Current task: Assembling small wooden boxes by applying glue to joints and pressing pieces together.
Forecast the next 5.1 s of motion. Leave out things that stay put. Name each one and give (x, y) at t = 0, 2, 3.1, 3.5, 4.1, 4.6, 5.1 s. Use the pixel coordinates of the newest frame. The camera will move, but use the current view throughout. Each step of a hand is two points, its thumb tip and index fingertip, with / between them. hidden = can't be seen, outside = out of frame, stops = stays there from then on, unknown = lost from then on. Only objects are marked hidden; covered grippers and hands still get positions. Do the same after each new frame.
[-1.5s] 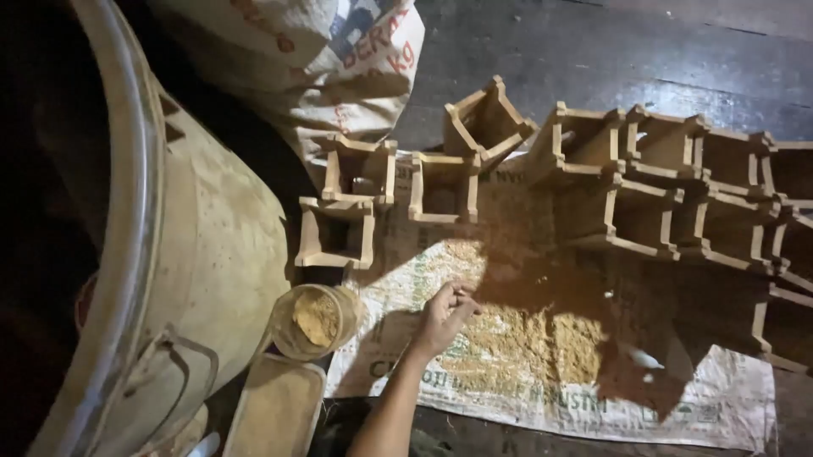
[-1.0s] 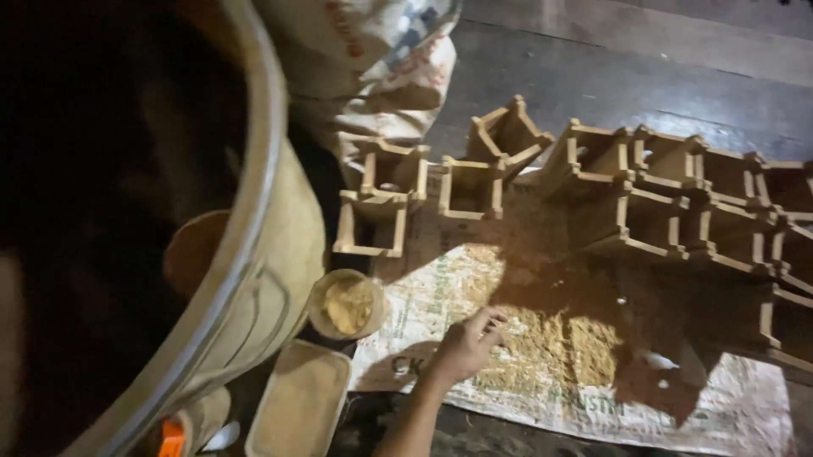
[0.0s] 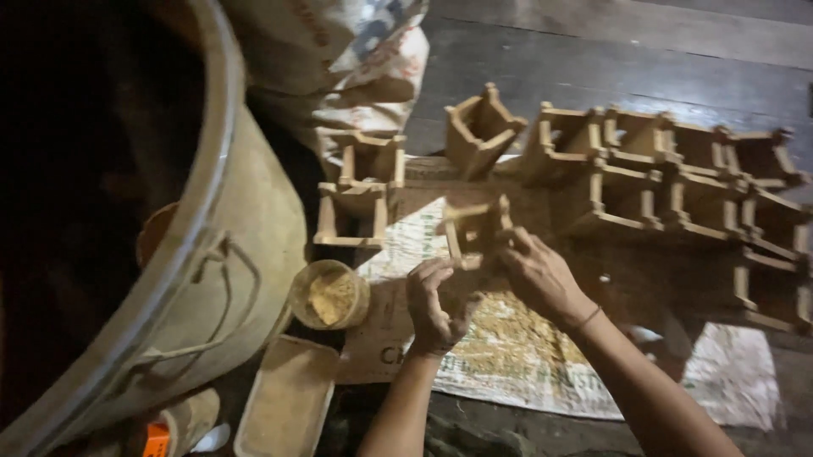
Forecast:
tapered wooden box with cutout: (476, 236) (456, 306) (497, 303) (507, 311) (508, 330) (516, 343) (519, 333)
left hand: (481, 294)/(454, 271) (434, 333)/(433, 325) (469, 310)/(464, 309) (482, 327)/(478, 312) (474, 325)/(467, 320) (503, 320)/(498, 325) (474, 294)/(497, 312)
right hand: (506, 269)/(502, 266) (615, 448)/(575, 452) (553, 320)/(551, 311) (544, 335)/(547, 309) (566, 327)/(569, 337) (567, 329)/(568, 333) (579, 334)/(576, 338)

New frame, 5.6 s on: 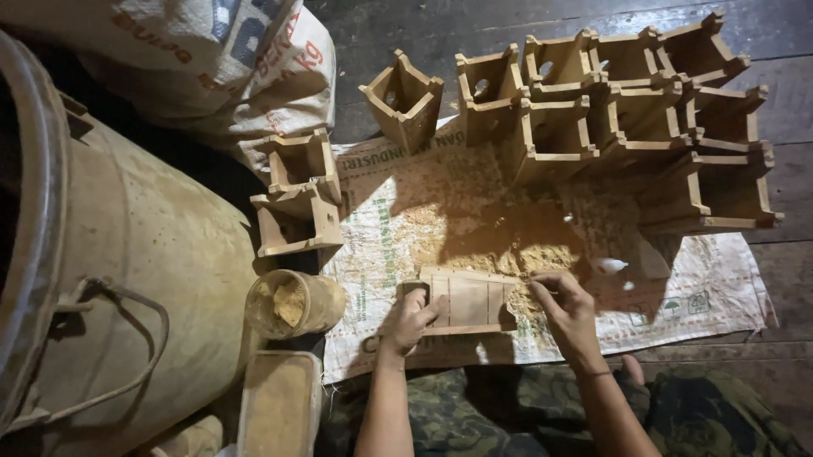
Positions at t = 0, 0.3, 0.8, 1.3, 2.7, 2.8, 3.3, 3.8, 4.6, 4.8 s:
tapered wooden box with cutout: (466, 301) (463, 300) (462, 301) (462, 301) (463, 300) (463, 299) (460, 300) (483, 302) (492, 303) (492, 302)
left hand: (448, 301)/(432, 316) (447, 304)/(432, 314) (459, 315)/(428, 316) (452, 313)/(434, 318) (460, 316)/(430, 318) (459, 316)/(431, 317) (458, 315)/(433, 315) (468, 319)/(448, 323) (480, 318)/(471, 324) (477, 319)/(469, 324)
right hand: (529, 284)/(529, 281) (510, 289)/(514, 280) (502, 289)/(511, 272) (510, 280)/(511, 263) (499, 278)/(502, 267) (505, 277)/(504, 262) (496, 278)/(501, 267) (540, 283)/(537, 267) (514, 280)/(518, 272) (512, 291)/(515, 269)

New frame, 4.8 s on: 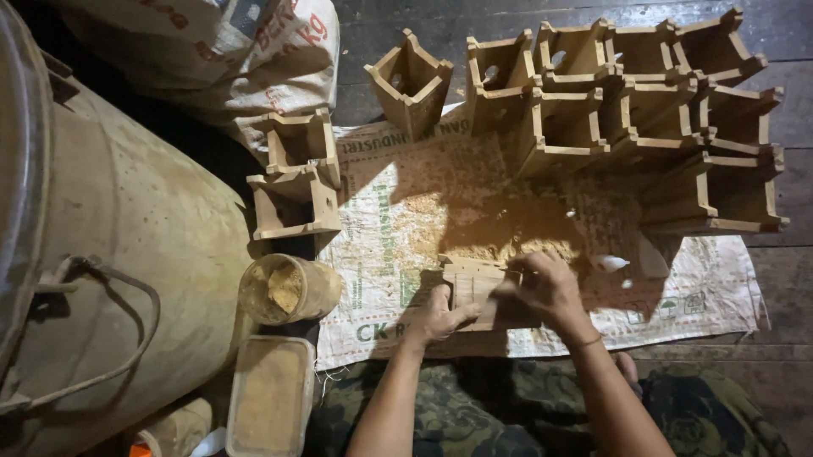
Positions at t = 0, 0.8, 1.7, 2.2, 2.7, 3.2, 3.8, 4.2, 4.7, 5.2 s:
tapered wooden box with cutout: (489, 294) (468, 278) (479, 289) (478, 289) (479, 287) (480, 287) (480, 287) (489, 291) (491, 289) (480, 284)
left hand: (474, 311)/(465, 315) (449, 296)/(439, 286) (482, 314)/(460, 308) (478, 312)/(475, 288) (475, 315)/(462, 300) (468, 317)/(449, 305) (473, 323)/(455, 306) (475, 321)/(453, 309) (480, 319)/(456, 303) (460, 326)/(457, 299)
right hand: (512, 284)/(516, 262) (551, 274)/(544, 250) (507, 268)/(512, 271) (478, 304)/(482, 270) (476, 309)/(473, 279) (473, 306)/(472, 274) (477, 297)/(476, 274) (547, 256)/(547, 243) (543, 267)/(543, 259) (463, 272)/(462, 267)

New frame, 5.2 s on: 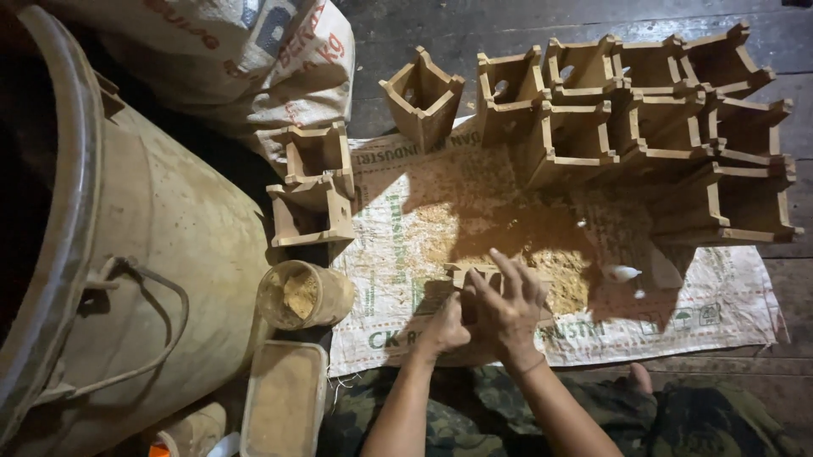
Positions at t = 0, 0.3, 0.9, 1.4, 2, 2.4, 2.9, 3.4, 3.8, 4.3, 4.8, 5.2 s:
left hand: (471, 334)/(467, 308) (469, 338)/(467, 316) (482, 332)/(471, 289) (484, 345)/(465, 317) (487, 332)/(464, 314) (493, 332)/(469, 317) (488, 333)/(467, 320) (484, 336)/(471, 321) (498, 333)/(470, 317) (479, 328)/(456, 308) stops
right hand: (474, 280)/(473, 275) (478, 305)/(481, 281) (462, 313)/(459, 287) (467, 310)/(462, 282) (491, 311)/(489, 285) (494, 312)/(490, 290) (486, 313)/(486, 286) (464, 311)/(462, 283) (504, 314)/(500, 293) (548, 290)/(546, 281) (538, 284)/(544, 281) (531, 291)/(543, 258)

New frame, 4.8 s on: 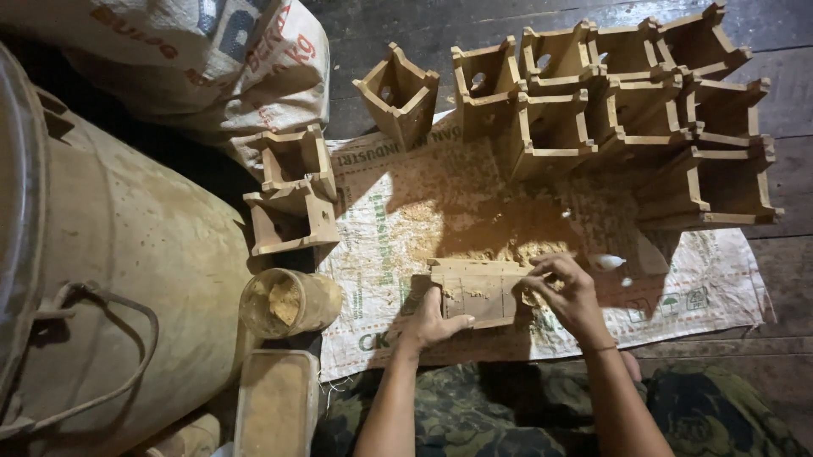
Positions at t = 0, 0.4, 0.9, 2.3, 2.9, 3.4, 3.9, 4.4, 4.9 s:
right hand: (524, 278)/(530, 275) (517, 286)/(528, 252) (531, 267)/(530, 252) (468, 332)/(460, 302) (471, 307)/(465, 281) (465, 308)/(458, 286) (470, 303)/(460, 290) (541, 294)/(545, 292) (525, 283)/(526, 278)

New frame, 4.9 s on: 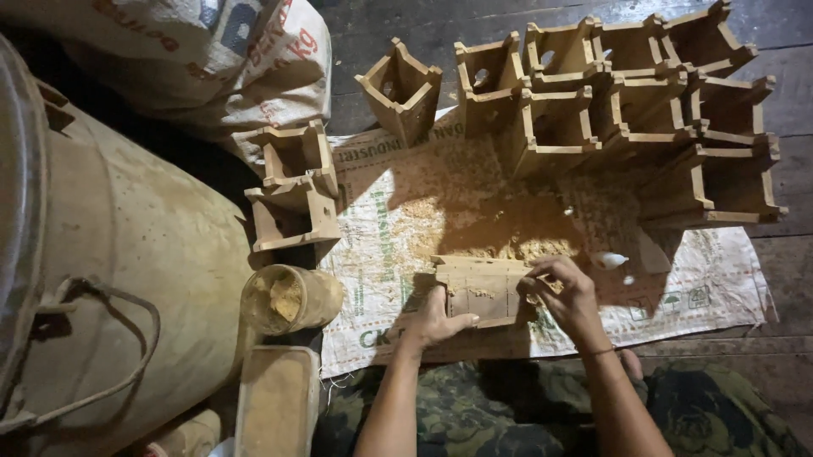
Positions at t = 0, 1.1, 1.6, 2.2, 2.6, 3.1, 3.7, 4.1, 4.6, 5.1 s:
tapered wooden box with cutout: (485, 291) (487, 291) (481, 293) (510, 338) (506, 343) (510, 336) (519, 354) (522, 359) stops
small white glue bottle: (612, 259) (612, 259) (612, 259) (575, 327) (541, 351) (506, 371) (492, 372) stops
left hand: (474, 323)/(449, 308) (476, 323)/(453, 306) (476, 324)/(450, 299) (518, 375)/(494, 335) (522, 383)/(499, 346) (481, 343)/(495, 332) (515, 377)/(509, 375) (534, 394)/(517, 400) (539, 392)/(528, 376) (535, 391)/(527, 390)
right hand: (527, 280)/(529, 274) (537, 252)/(539, 246) (599, 267)/(632, 262) (574, 346)/(578, 327) (542, 364)/(547, 340) (512, 382)/(514, 365) (514, 388)/(499, 380) (510, 391)/(493, 386) stops

